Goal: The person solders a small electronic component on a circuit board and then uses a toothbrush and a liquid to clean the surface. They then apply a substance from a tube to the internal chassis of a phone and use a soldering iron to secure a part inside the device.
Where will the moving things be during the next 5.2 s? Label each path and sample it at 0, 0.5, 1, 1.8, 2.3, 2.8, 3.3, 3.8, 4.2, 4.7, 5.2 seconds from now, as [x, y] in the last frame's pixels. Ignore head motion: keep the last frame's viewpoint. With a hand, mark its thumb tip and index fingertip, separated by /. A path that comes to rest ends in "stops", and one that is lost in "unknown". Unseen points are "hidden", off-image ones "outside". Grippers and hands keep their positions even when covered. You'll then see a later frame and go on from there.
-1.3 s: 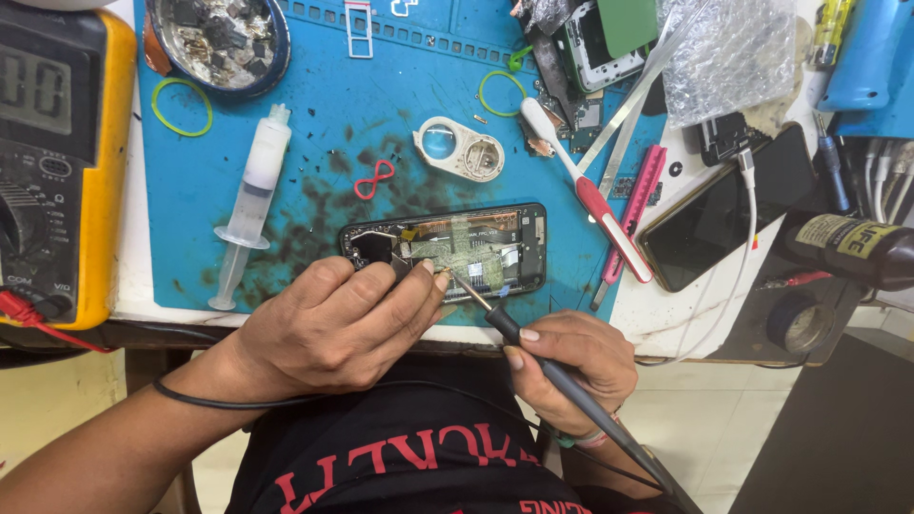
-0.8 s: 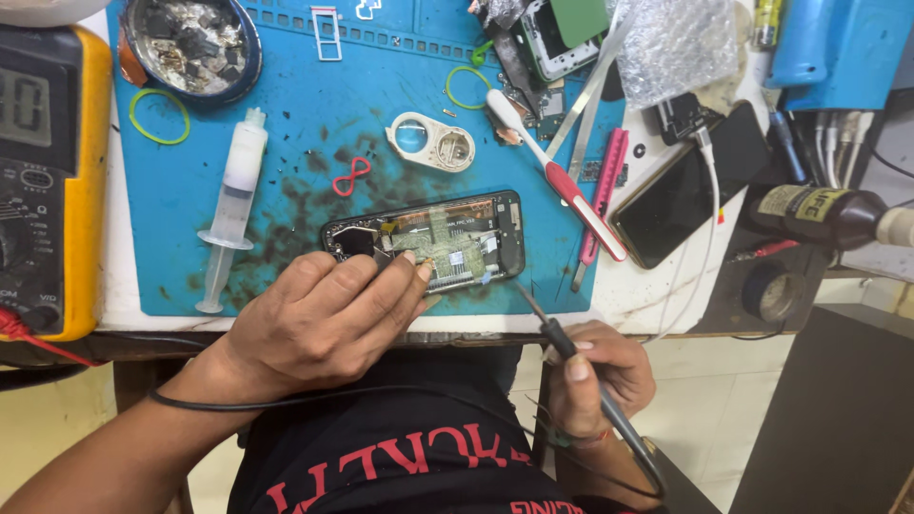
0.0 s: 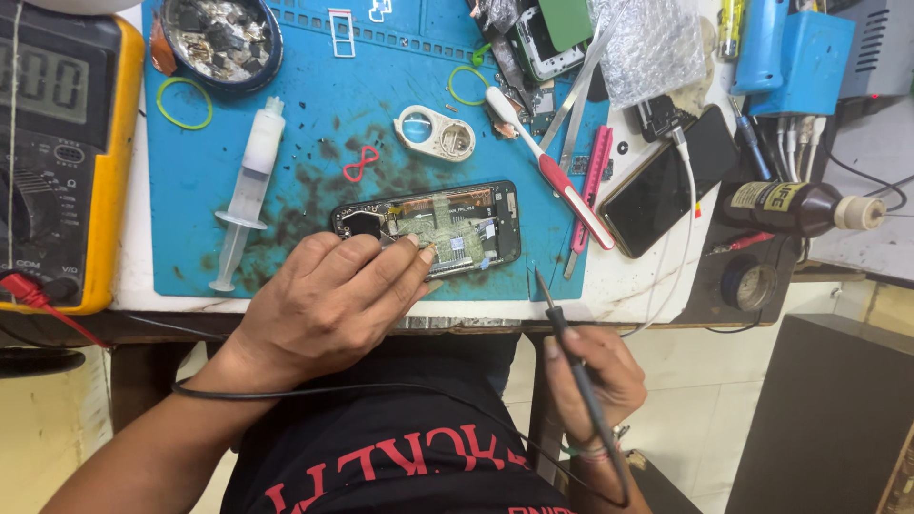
grey soldering iron: [578, 371] [610, 369] outside hidden hidden hidden [549, 345] [533, 349] [530, 345] stops
left hand: [421, 280]/[425, 248] [413, 285]/[420, 254] [387, 306]/[407, 266] [398, 298]/[414, 252] [407, 293]/[413, 255] [402, 300]/[412, 262] [412, 290]/[419, 260] stops
right hand: [555, 343]/[568, 328] [587, 331]/[605, 313] outside outside unknown

